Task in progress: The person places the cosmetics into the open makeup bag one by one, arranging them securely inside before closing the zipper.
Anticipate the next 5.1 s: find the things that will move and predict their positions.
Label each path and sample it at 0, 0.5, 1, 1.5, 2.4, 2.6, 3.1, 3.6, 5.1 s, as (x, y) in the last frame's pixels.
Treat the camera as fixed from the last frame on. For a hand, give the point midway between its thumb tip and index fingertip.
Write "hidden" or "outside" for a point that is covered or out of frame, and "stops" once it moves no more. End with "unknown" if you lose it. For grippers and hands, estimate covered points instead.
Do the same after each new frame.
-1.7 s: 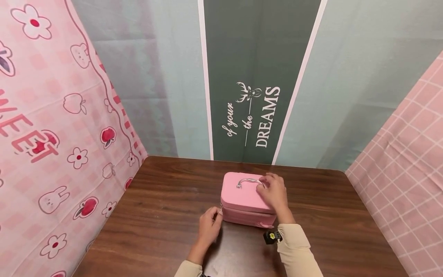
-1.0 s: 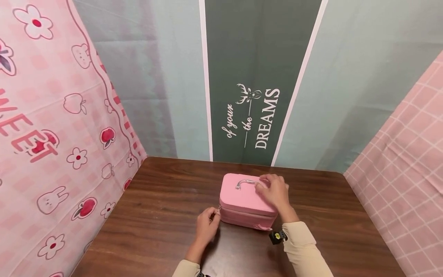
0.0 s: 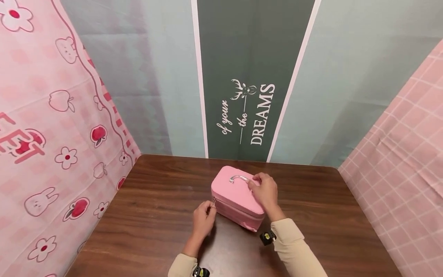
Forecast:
left hand: (218, 212) (219, 213) (218, 213) (221, 209) (225, 216) (225, 216) (223, 216) (221, 220) (218, 216)
right hand: (256, 182) (255, 186) (253, 184) (255, 186) (253, 185) (252, 183) (255, 184) (256, 184) (241, 183)

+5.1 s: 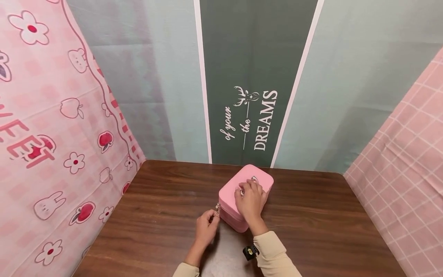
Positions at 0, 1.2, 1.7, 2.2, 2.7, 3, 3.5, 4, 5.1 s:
right hand: (244, 188) (241, 186) (243, 184) (241, 187) (244, 187) (247, 184) (247, 185) (256, 192) (268, 196)

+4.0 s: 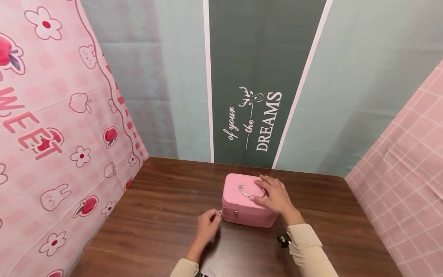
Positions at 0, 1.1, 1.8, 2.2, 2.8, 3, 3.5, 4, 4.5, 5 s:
left hand: (223, 220) (228, 215) (233, 197) (233, 198) (233, 193) (233, 190) (234, 188) (237, 205) (238, 214) (238, 213)
right hand: (258, 192) (270, 196) (282, 200) (285, 201) (280, 214) (274, 220) (270, 222) (269, 197) (267, 184) (267, 185)

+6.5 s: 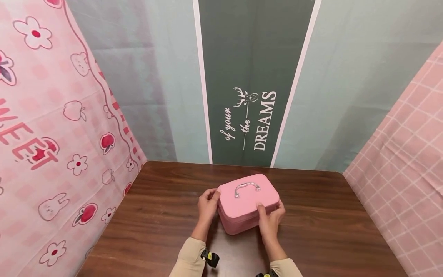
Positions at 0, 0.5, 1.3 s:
left hand: (223, 192) (223, 192) (227, 211)
right hand: (275, 204) (275, 205) (279, 193)

